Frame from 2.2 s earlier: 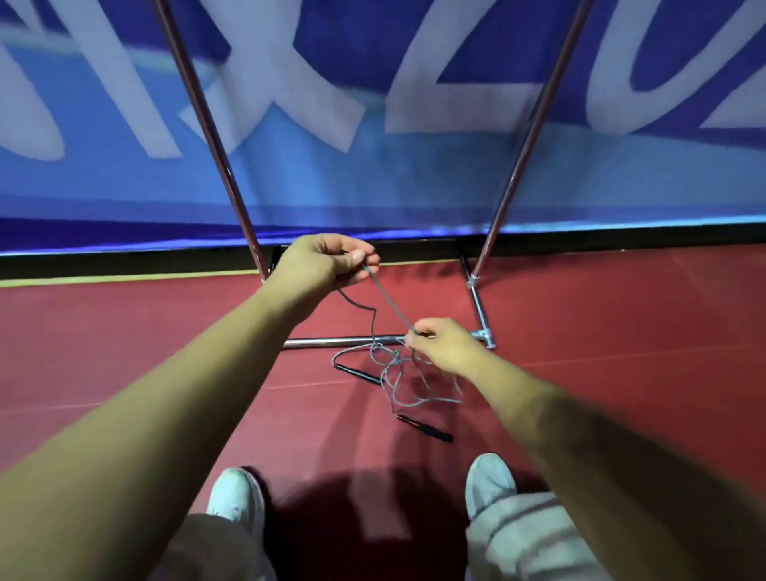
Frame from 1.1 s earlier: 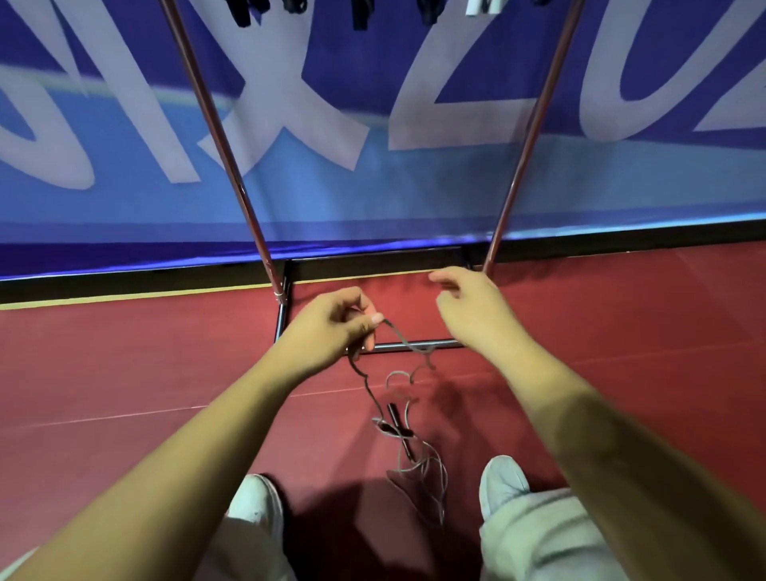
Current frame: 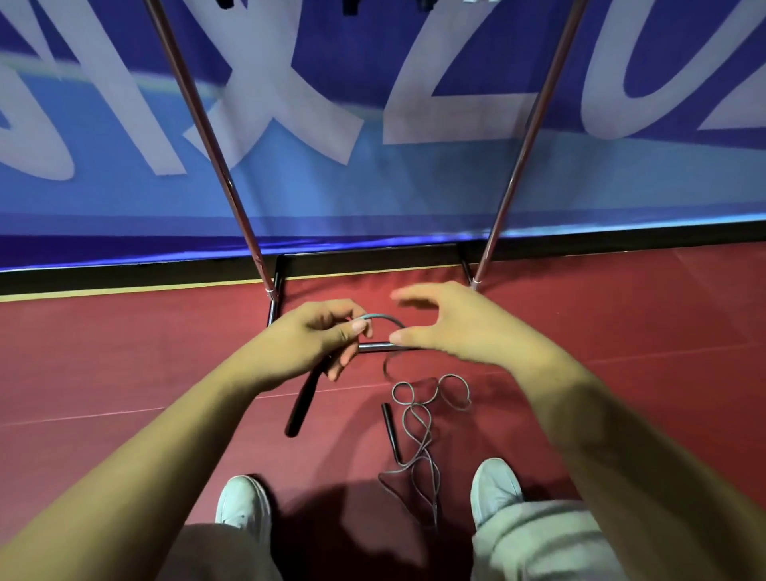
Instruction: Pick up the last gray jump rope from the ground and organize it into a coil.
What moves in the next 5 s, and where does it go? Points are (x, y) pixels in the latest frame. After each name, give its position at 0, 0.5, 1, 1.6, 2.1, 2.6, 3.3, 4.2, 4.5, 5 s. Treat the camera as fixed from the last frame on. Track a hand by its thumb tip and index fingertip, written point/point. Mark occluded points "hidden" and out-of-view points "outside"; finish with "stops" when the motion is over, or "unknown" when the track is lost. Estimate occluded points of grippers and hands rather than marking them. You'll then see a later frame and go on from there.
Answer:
gray jump rope with black handles: (401, 389) (406, 385) (386, 303) (380, 342) (361, 289) (386, 375) (381, 368) (386, 384) (366, 290) (375, 344)
left hand: (365, 321)/(367, 337) (352, 339)/(353, 334) (230, 219)/(240, 231) (353, 303)/(347, 315) (279, 259)/(292, 270) (360, 304)/(350, 326) (362, 314)/(353, 333) (357, 299)/(355, 329) (263, 233)/(265, 253) (369, 306)/(375, 319)
right hand: (390, 341)/(388, 301) (450, 246)/(440, 263) (425, 342)/(438, 355) (374, 301)/(370, 318) (437, 330)/(440, 342) (369, 312)/(386, 329) (357, 318)/(361, 334) (378, 318)/(384, 334) (437, 322)/(452, 337) (366, 303)/(381, 328)

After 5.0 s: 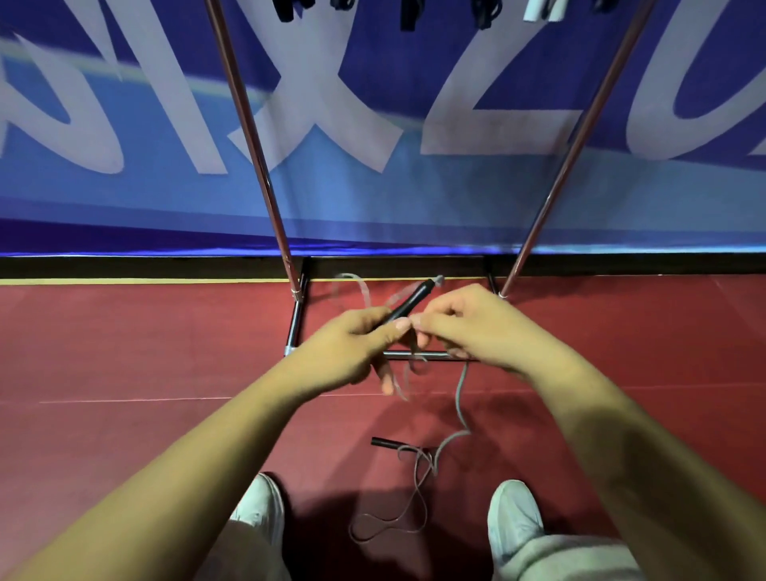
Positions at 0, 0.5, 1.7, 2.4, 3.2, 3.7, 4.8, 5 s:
gray jump rope with black handles: (413, 359) (405, 332) (417, 377) (393, 367) (396, 368) (378, 331) (389, 357) (394, 348)
left hand: (410, 321)/(413, 334) (315, 255)/(316, 260) (395, 329)/(388, 337) (397, 339)/(399, 345) (403, 324)/(382, 335) (333, 295)/(335, 290) (401, 335)/(405, 337) (385, 304)/(375, 322)
right hand: (407, 318)/(421, 344) (469, 329)/(472, 340) (407, 325)/(411, 341) (400, 324)/(403, 336) (404, 335)/(414, 351) (421, 348)/(422, 365) (404, 330)/(411, 354) (412, 345)/(432, 367)

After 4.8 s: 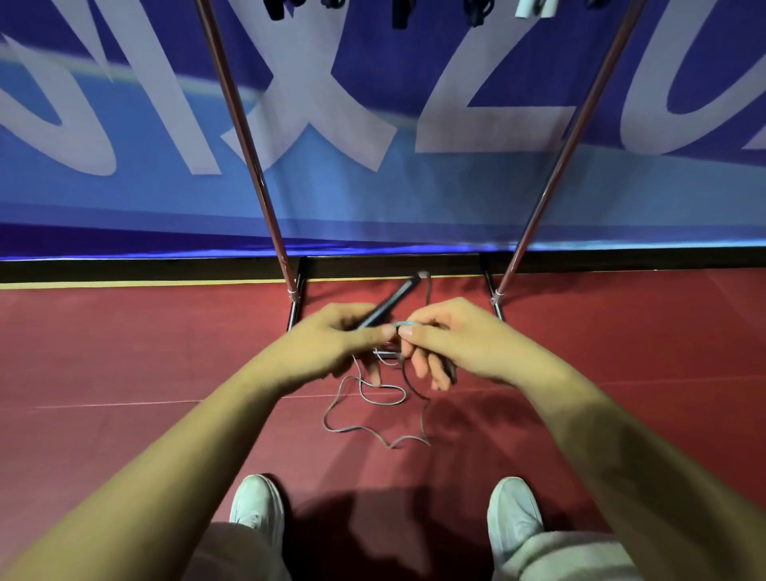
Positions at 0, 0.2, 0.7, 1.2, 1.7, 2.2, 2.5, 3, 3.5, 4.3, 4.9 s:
gray jump rope with black handles: (385, 357) (390, 348) (388, 359) (400, 352) (406, 347) (387, 307) (367, 255) (341, 286) (334, 313) (345, 337) (411, 355)
left hand: (398, 334)/(402, 336) (381, 304)/(371, 322) (361, 305)/(365, 305) (414, 345)/(415, 360) (408, 359)/(421, 358) (405, 340)/(375, 338) (344, 275)/(351, 280) (319, 260)/(342, 260) (329, 259)/(345, 253) (336, 313)/(332, 312) (410, 357)/(398, 398)
right hand: (400, 330)/(407, 354) (408, 344)/(429, 366) (420, 319)/(417, 337) (434, 288)/(452, 284) (441, 285)/(454, 297) (452, 279)/(452, 297) (425, 309)/(416, 319) (383, 346)/(375, 369) (356, 380)/(356, 403) (411, 325)/(410, 332) (452, 302)/(462, 298)

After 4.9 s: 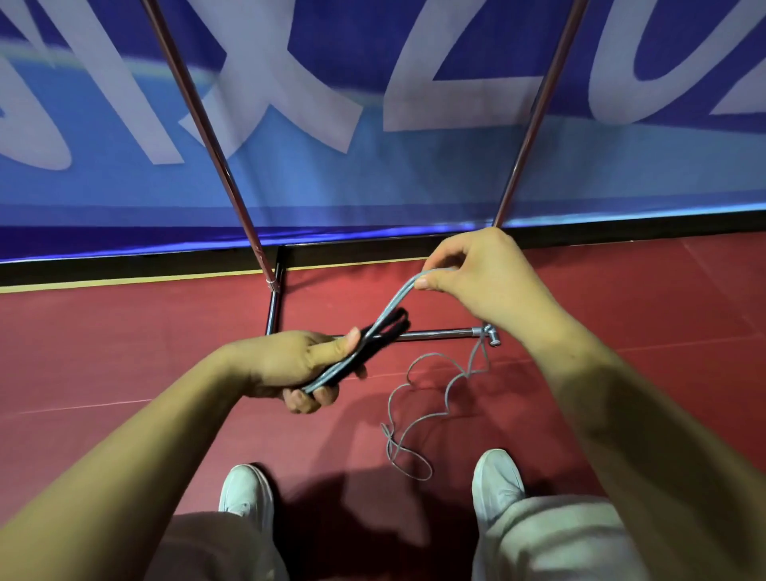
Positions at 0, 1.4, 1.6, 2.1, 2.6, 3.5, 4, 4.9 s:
gray jump rope with black handles: (373, 335) (307, 266) (295, 275) (377, 375) (357, 285) (331, 287) (325, 291) (367, 305)
left hand: (367, 336)/(366, 379) (300, 258)/(309, 269) (293, 274)/(297, 280) (368, 400)/(365, 376) (361, 310)/(366, 298) (328, 259)/(334, 282) (318, 285)/(319, 295) (370, 317)/(370, 325)
right hand: (413, 280)/(422, 276) (411, 309)/(401, 311) (397, 312)/(399, 318) (383, 320)/(387, 321) (395, 302)/(403, 325) (396, 318)/(398, 333) (401, 332)/(402, 335) (405, 306)/(403, 323)

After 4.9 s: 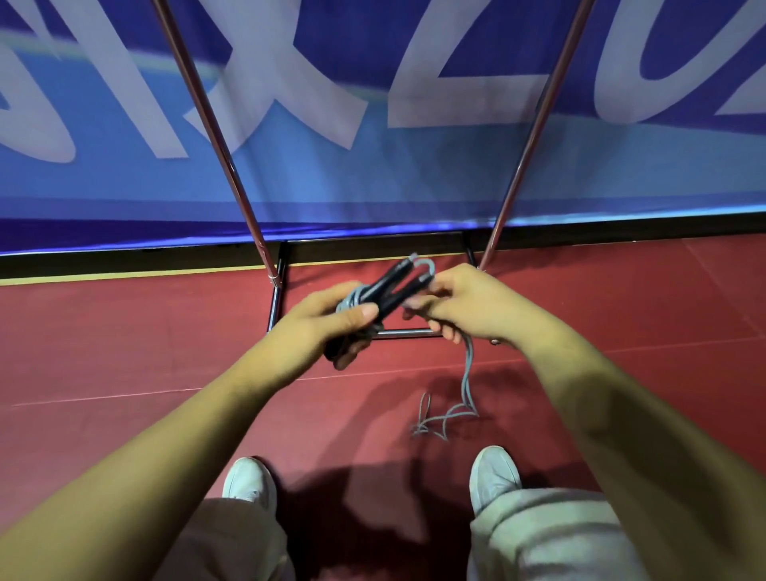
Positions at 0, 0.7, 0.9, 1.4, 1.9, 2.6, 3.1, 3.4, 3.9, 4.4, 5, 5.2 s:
gray jump rope with black handles: (371, 300) (323, 290) (355, 327) (384, 336) (327, 276) (379, 369) (357, 292) (322, 278) (358, 338) (370, 314) (325, 286) (347, 317)
left hand: (375, 311)/(374, 319) (340, 303)/(318, 290) (358, 341)/(345, 315) (404, 357)/(408, 343) (331, 265)/(337, 271) (399, 396)/(370, 367) (372, 288)/(369, 301) (328, 256)/(333, 241) (369, 351)/(361, 317) (390, 326)/(383, 332) (346, 293)/(340, 282) (355, 331)/(347, 301)
right hand: (409, 301)/(407, 318) (389, 331)/(392, 338) (370, 343)/(391, 354) (410, 306)/(412, 313) (402, 313)/(394, 319) (390, 330)/(391, 335) (401, 298)/(400, 317) (394, 306)/(390, 318) (375, 339)/(384, 349) (399, 298)/(398, 304) (387, 325)/(386, 331) (370, 345)/(388, 353)

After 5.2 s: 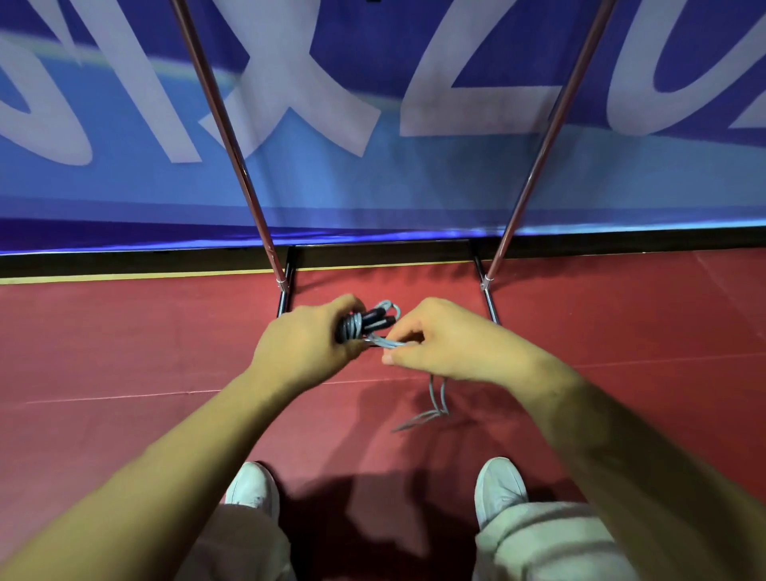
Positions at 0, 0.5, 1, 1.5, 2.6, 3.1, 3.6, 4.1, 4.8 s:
gray jump rope with black handles: (359, 325) (381, 335) (334, 304) (388, 363) (358, 315) (381, 337) (347, 325) (357, 328) (350, 340)
left hand: (366, 338)/(359, 308) (404, 344)/(399, 352) (348, 280)/(353, 275) (417, 387)/(408, 349) (375, 326)/(365, 305) (414, 351)/(418, 340) (371, 287)/(386, 278) (367, 345)/(365, 306) (376, 284)/(389, 315)
right hand: (383, 353)/(400, 362) (404, 308)/(406, 318) (398, 317)/(397, 330) (395, 333)/(400, 338) (399, 338)/(416, 349) (393, 309)/(406, 317) (401, 299)/(399, 312) (391, 340)/(396, 346) (393, 317)/(399, 340)

